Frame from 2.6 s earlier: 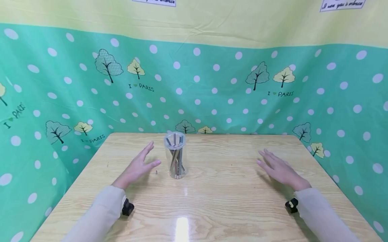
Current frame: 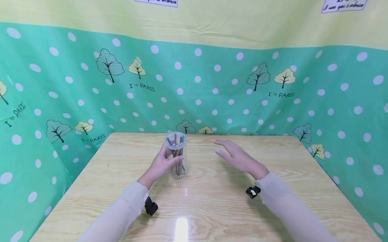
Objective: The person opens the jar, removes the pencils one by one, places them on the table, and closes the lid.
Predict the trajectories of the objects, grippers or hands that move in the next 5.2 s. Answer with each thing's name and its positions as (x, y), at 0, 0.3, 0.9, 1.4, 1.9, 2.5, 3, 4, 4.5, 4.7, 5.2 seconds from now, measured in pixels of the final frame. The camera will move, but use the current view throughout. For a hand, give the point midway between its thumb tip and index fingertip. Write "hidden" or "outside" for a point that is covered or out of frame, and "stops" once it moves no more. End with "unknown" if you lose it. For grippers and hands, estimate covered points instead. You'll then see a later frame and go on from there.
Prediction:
right hand: (213, 147) (203, 144) (184, 142) (174, 141) (169, 142) (169, 141) (170, 141) (171, 142) (171, 143) (171, 142) (173, 139)

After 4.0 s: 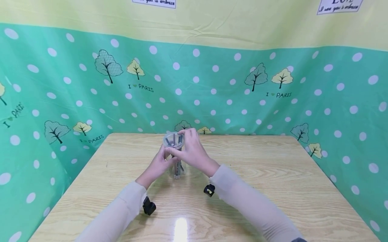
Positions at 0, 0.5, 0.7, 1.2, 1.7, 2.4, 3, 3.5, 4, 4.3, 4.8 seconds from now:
right hand: (170, 142) (170, 143) (170, 142) (171, 139) (170, 134) (170, 143) stops

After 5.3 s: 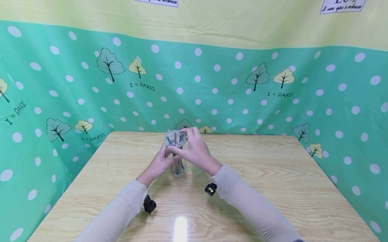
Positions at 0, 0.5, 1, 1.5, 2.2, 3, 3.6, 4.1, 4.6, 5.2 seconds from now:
right hand: (171, 141) (172, 140) (175, 139) (170, 139) (170, 139) (170, 138) (171, 138) (174, 133) (173, 138) (172, 139)

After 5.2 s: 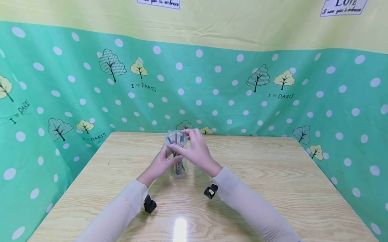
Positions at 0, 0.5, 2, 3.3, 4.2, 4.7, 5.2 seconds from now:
clear round plastic lid: (176, 138) (176, 139) (176, 138) (176, 137) (185, 139) (190, 148) (195, 161)
right hand: (173, 139) (175, 137) (170, 139) (171, 136) (181, 140) (185, 148) (191, 161)

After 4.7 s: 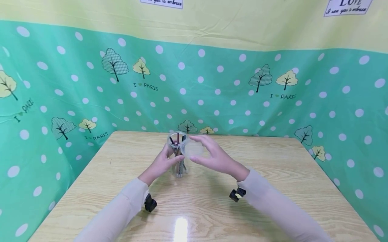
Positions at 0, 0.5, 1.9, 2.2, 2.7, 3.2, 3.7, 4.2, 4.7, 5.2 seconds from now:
clear round plastic lid: (192, 148) (197, 161) (188, 187) (186, 188) stops
right hand: (187, 148) (192, 161) (184, 186) (183, 188) (181, 189) (183, 183) (188, 168) (190, 153) (186, 145) (183, 144)

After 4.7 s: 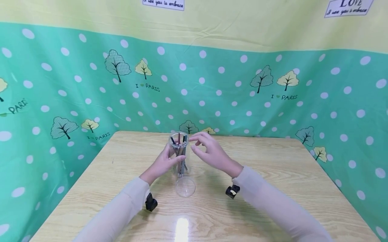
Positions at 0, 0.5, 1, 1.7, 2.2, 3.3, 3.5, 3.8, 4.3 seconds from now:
teal pencil: hidden hidden (181, 152) (181, 152) (181, 150) (188, 136) (191, 133) (197, 127) (208, 121)
right hand: (187, 145) (183, 144) (181, 144) (181, 145) (183, 137) (199, 115) (203, 112) (212, 109) (225, 102)

